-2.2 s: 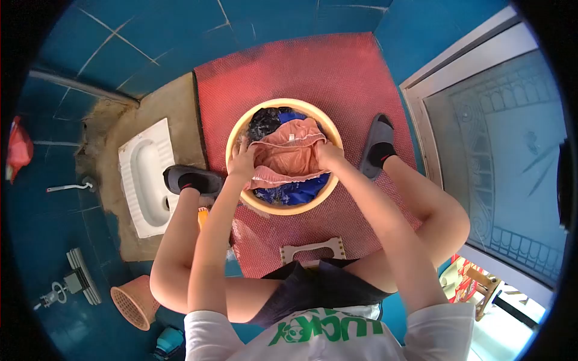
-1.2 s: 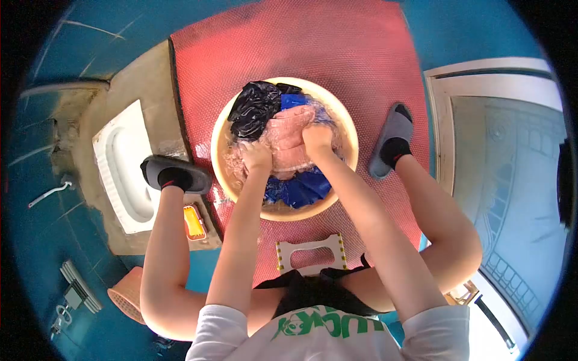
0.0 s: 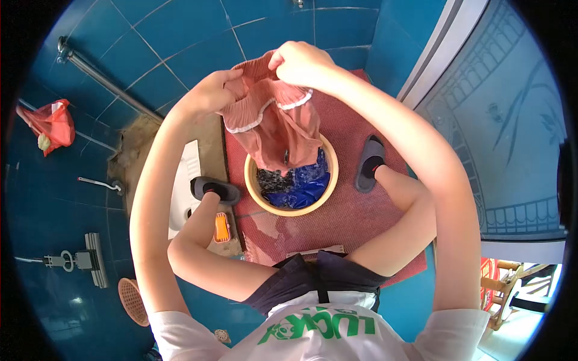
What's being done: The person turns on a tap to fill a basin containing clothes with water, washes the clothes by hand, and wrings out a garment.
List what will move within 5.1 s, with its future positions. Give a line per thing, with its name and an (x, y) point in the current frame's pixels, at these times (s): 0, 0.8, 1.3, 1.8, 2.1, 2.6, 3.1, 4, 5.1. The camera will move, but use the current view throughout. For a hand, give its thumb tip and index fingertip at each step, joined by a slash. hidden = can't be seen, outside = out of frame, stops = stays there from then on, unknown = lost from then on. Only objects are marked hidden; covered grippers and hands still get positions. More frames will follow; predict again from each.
pink shorts: (273, 113) (290, 166) (294, 179) (293, 169) (289, 164) (281, 155) (281, 143) (278, 138) (276, 145)
left hand: (230, 106)/(242, 76) (262, 175)/(267, 156) (282, 185)/(281, 184) (277, 180)/(278, 171) (259, 174)/(266, 163) (238, 161)/(229, 160) (233, 144)/(225, 140) (218, 122)/(222, 126) (271, 142)/(268, 125)
right hand: (283, 73)/(275, 70) (316, 161)/(316, 154) (308, 170)/(312, 165) (309, 161)/(312, 162) (317, 151)/(319, 152) (327, 125)/(319, 127) (327, 126)/(324, 117) (326, 91)/(329, 93) (287, 119)/(280, 116)

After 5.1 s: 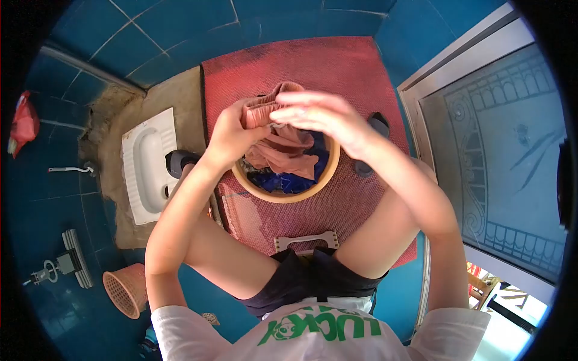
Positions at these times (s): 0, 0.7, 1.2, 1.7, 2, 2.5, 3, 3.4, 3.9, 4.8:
pink shorts: (278, 137) (279, 119) (274, 127) (277, 132) (281, 147) (282, 125) (287, 133) (285, 146) (288, 142) (293, 121)
left hand: (270, 129)/(265, 103) (259, 133)/(249, 95) (242, 127)/(241, 102) (240, 126)/(238, 87) (251, 124)/(242, 94) (301, 146)/(262, 86) (287, 130)/(233, 70) (274, 136)/(252, 121) (269, 139)/(258, 102) (277, 131)/(279, 82)
right hand: (303, 104)/(286, 95) (291, 115)/(286, 94) (291, 110)/(286, 94) (290, 134)/(285, 110) (296, 151)/(275, 119) (292, 128)/(278, 103) (292, 118)/(285, 102) (282, 120)/(278, 107) (280, 114)/(278, 102) (310, 96)/(298, 75)

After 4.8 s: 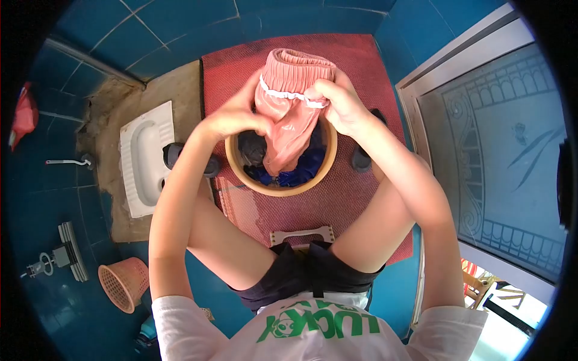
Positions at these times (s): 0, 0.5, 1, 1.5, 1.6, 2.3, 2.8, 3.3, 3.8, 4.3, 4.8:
pink shorts: (291, 110) (286, 104) (266, 130) (247, 126) (239, 122) (281, 112) (293, 104) (280, 113) (288, 114) (241, 134) (219, 141)
left hand: (275, 120)/(277, 73) (296, 105)/(297, 85) (281, 120)/(296, 98) (243, 126)/(272, 98) (254, 117)/(280, 91) (309, 127)/(317, 101) (313, 101)/(305, 84) (302, 110)/(301, 85) (298, 116)/(289, 80) (249, 117)/(247, 76) (253, 144)/(244, 92)
right hand: (308, 86)/(297, 66) (314, 66)/(322, 15) (275, 85)/(246, 87) (223, 105)/(229, 106) (213, 102)/(223, 98) (312, 81)/(291, 68) (333, 107)/(332, 101) (325, 115)/(314, 113) (326, 38)/(323, 37) (276, 83)/(236, 122) (249, 115)/(209, 110)

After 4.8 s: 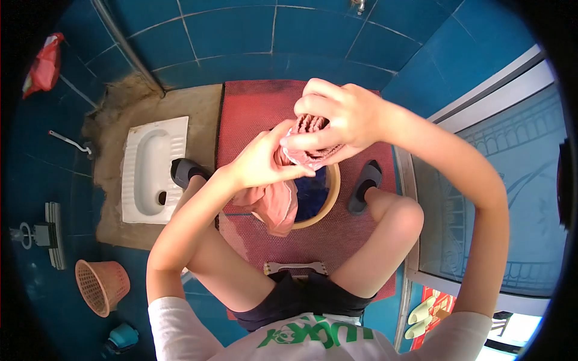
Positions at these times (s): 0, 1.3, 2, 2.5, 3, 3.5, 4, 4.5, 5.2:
pink shorts: (284, 167) (306, 153) (297, 127) (312, 154) (307, 176) (291, 167) (290, 159) (294, 142) (301, 146)
left hand: (308, 175)/(306, 132) (315, 125)/(308, 115) (293, 114)/(299, 104) (282, 143)/(308, 131) (303, 202)/(312, 190) (281, 176)/(278, 160) (273, 156)/(279, 140) (282, 124)/(285, 119) (282, 140)/(287, 132)
right hand: (317, 152)/(297, 141) (321, 108)/(335, 76) (301, 143)/(316, 105) (318, 133)/(311, 131) (310, 151)/(298, 152) (308, 165)/(303, 160) (303, 166)/(301, 158) (297, 156)/(294, 139) (312, 159)/(307, 139)

